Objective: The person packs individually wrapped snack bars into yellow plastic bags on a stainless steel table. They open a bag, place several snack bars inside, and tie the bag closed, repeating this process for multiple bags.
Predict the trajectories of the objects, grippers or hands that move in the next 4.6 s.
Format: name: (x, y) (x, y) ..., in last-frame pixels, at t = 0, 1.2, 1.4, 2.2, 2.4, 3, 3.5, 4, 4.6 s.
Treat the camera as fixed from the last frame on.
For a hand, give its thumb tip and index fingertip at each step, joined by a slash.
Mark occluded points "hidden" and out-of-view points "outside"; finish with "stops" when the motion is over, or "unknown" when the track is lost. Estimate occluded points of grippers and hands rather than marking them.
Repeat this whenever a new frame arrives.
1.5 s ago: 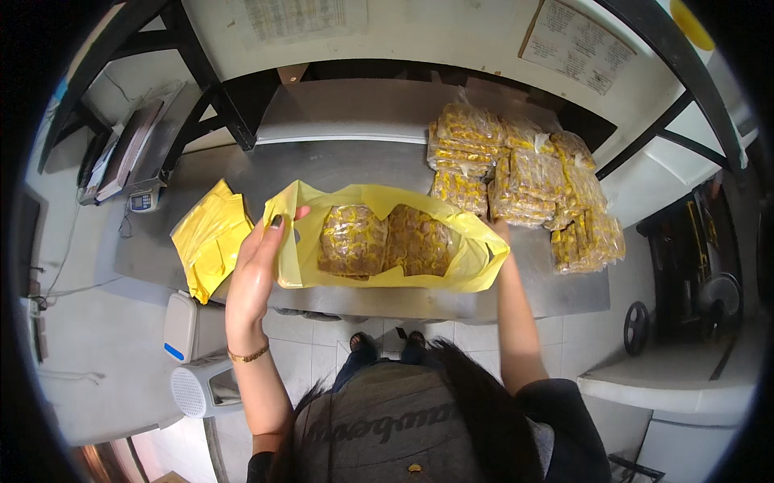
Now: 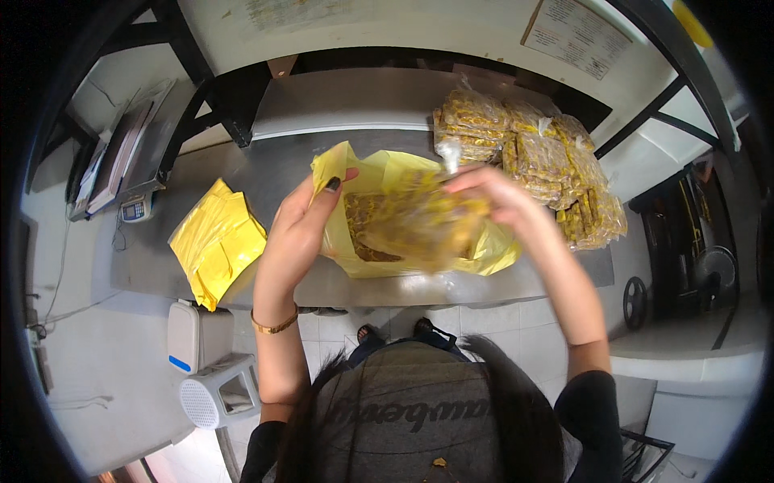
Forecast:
yellow plastic bag: (405, 217) (419, 233) (419, 229) (415, 227) (410, 227) (409, 216) (402, 227) (404, 234) (405, 235)
clear pack of snack bars: (426, 221) (384, 234) (384, 234) (384, 234) (384, 234) (384, 214) (380, 215) (375, 215) (385, 225)
clear pack of snack bars: (541, 159) (526, 166) (544, 171) (441, 211) (428, 210) (450, 216) (450, 230) stops
left hand: (333, 185)/(352, 174) (330, 214)/(343, 203) (335, 207)/(344, 189) (343, 208)/(352, 194) (323, 209)/(329, 194) (389, 258)/(395, 231) (390, 267)/(405, 210) (377, 253)/(402, 203) (374, 248)/(398, 203)
right hand: (446, 189)/(440, 181) (537, 160)/(554, 147) (545, 156)/(560, 147) (455, 189)/(443, 195) (444, 206)/(465, 194) (423, 273)/(412, 238) (419, 311)/(413, 293) (411, 324)/(410, 317) (415, 321)/(410, 310)

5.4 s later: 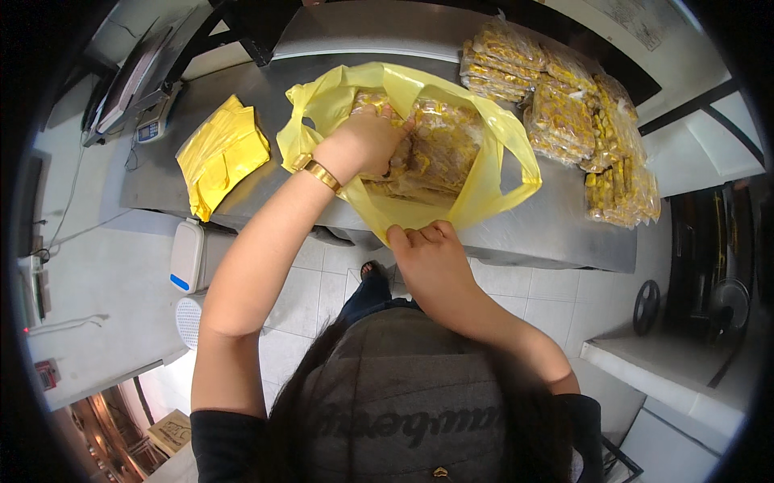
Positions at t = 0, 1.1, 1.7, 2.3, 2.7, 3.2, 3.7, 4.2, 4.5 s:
yellow plastic bag: (411, 150) (406, 131) (399, 152) (404, 148) (399, 145) (402, 146) (411, 151) (409, 152) (399, 149)
clear pack of snack bars: (443, 146) (443, 146) (443, 146) (443, 146) (443, 146) (451, 155) (459, 163) (465, 171) (445, 168)
left hand: (374, 163)/(410, 123) (403, 87)/(392, 89) (387, 112)/(392, 130) (394, 131)/(403, 136) (372, 128)/(369, 136) (373, 130)/(368, 143) (376, 118)/(383, 128) (432, 179)/(454, 145) (419, 171)/(439, 136)
right hand: (411, 257)/(402, 243) (442, 191)/(415, 145) (409, 100)/(402, 91) (403, 144)/(389, 120) (456, 131)/(444, 125) (469, 145)/(464, 141) (442, 127)/(440, 95) (445, 231)/(446, 218) (441, 235)/(442, 227)

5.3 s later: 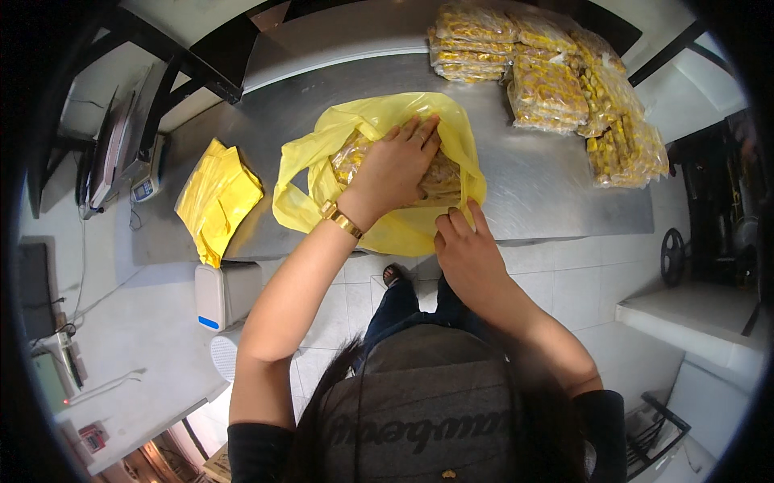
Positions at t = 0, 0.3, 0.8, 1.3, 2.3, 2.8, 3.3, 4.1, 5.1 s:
yellow plastic bag: (381, 175) (387, 170) (390, 162) (393, 164) (396, 167) (388, 161) (396, 165) (394, 160) (397, 159)
left hand: (419, 178)/(436, 134) (366, 165)/(350, 158) (388, 146)/(394, 150) (375, 157)/(379, 163) (352, 163)/(356, 154) (368, 147)/(379, 141) (372, 140)/(383, 140) (364, 139)/(371, 147) (376, 141)/(382, 136)
right hand: (445, 253)/(444, 236) (396, 239)/(402, 211) (382, 241)/(367, 223) (388, 132)/(387, 135) (434, 134)/(429, 133) (407, 164)/(410, 162) (391, 121)/(378, 107) (399, 159)/(381, 139) (403, 160)/(388, 143)

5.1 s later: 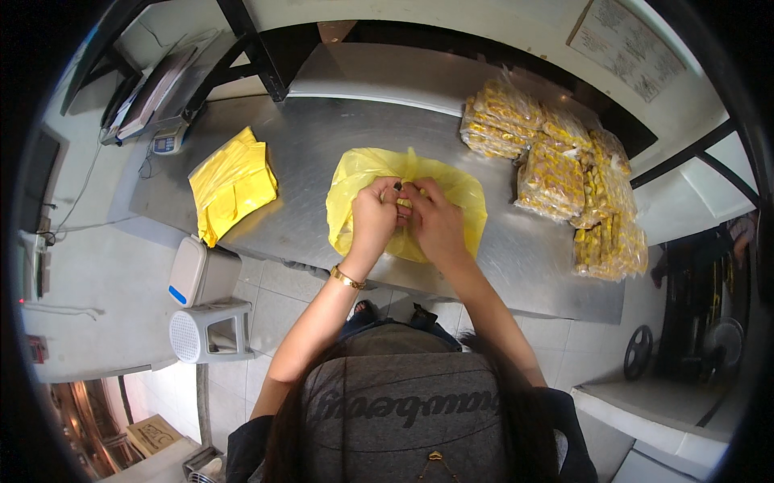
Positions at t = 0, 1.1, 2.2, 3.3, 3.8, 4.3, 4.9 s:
yellow plastic bag: (406, 205) (410, 208) (400, 192) (316, 90) (295, 88) stops
yellow plastic bag: hidden hidden hidden (205, 177) (205, 177) (200, 182) (357, 146)
left hand: (396, 186)/(402, 182) (407, 199)/(403, 194) (392, 55)/(401, 91) (239, 155)/(245, 147) (235, 233)/(228, 222) (261, 233)/(251, 213) (266, 217)/(245, 189)
right hand: (414, 209)/(406, 191) (427, 195)/(426, 183) (416, 83)/(403, 97) (293, 9)/(297, 11) (254, 208)/(253, 201) (247, 191)/(244, 188) (432, 135)/(428, 139)

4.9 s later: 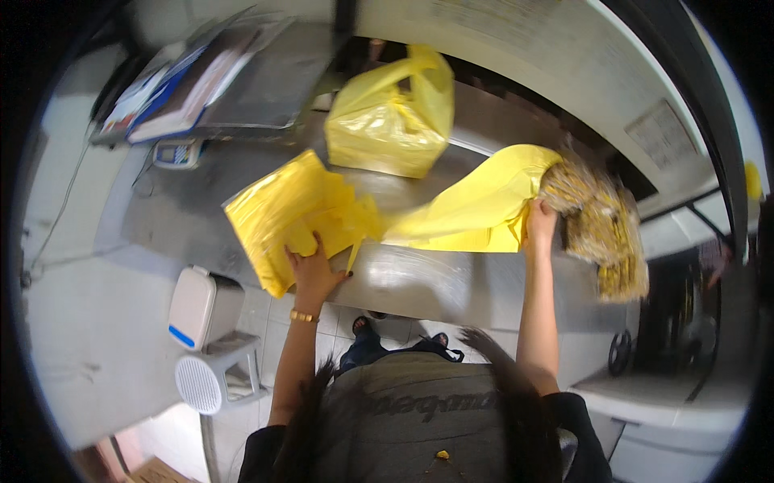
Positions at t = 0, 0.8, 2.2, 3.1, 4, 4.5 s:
yellow plastic bag: (484, 208) (508, 269) (570, 264) (592, 293) (575, 286) (585, 296)
left hand: (346, 265)/(318, 231) (453, 288)/(442, 279) (560, 206)/(566, 192) (570, 252)/(569, 250) (556, 214)/(560, 221) (515, 249)/(518, 242)
right hand: (532, 201)/(526, 202) (546, 269)/(553, 264) (553, 236)/(562, 230) (578, 259)/(580, 256) (578, 300)/(586, 281) (609, 289)/(610, 289)

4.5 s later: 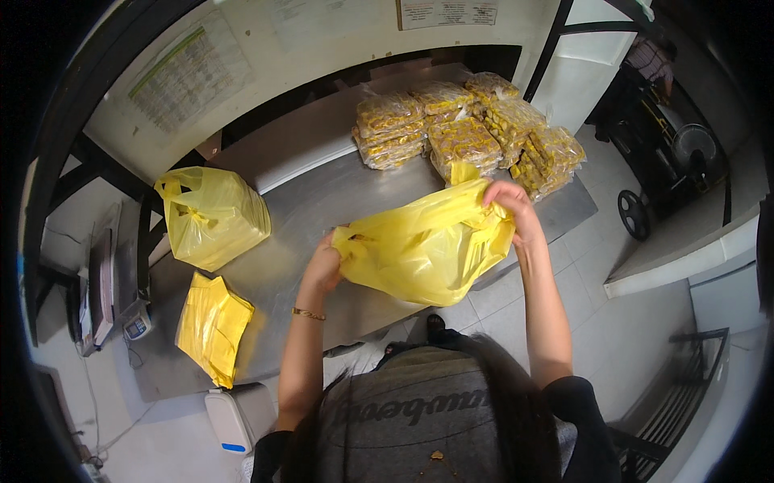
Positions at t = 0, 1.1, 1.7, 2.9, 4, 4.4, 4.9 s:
yellow plastic bag: (426, 244) (423, 250) (434, 230) (435, 239) stops
clear pack of snack bars: (463, 142) (463, 142) (457, 149) (421, 246) stops
clear pack of snack bars: hidden hidden hidden (460, 152) (457, 153) (453, 133) (445, 227)
left hand: (352, 242)/(355, 231) (375, 271)/(364, 244) (398, 285)/(374, 252) (416, 285)/(393, 259) (414, 290)/(383, 255) (407, 285)/(379, 253) (406, 272)/(384, 244)
right hand: (489, 199)/(487, 199) (488, 253)/(478, 229) (458, 141)/(472, 123) (436, 242)/(434, 229) (467, 151)/(477, 153) (472, 134)/(477, 121) (435, 219)/(428, 196)

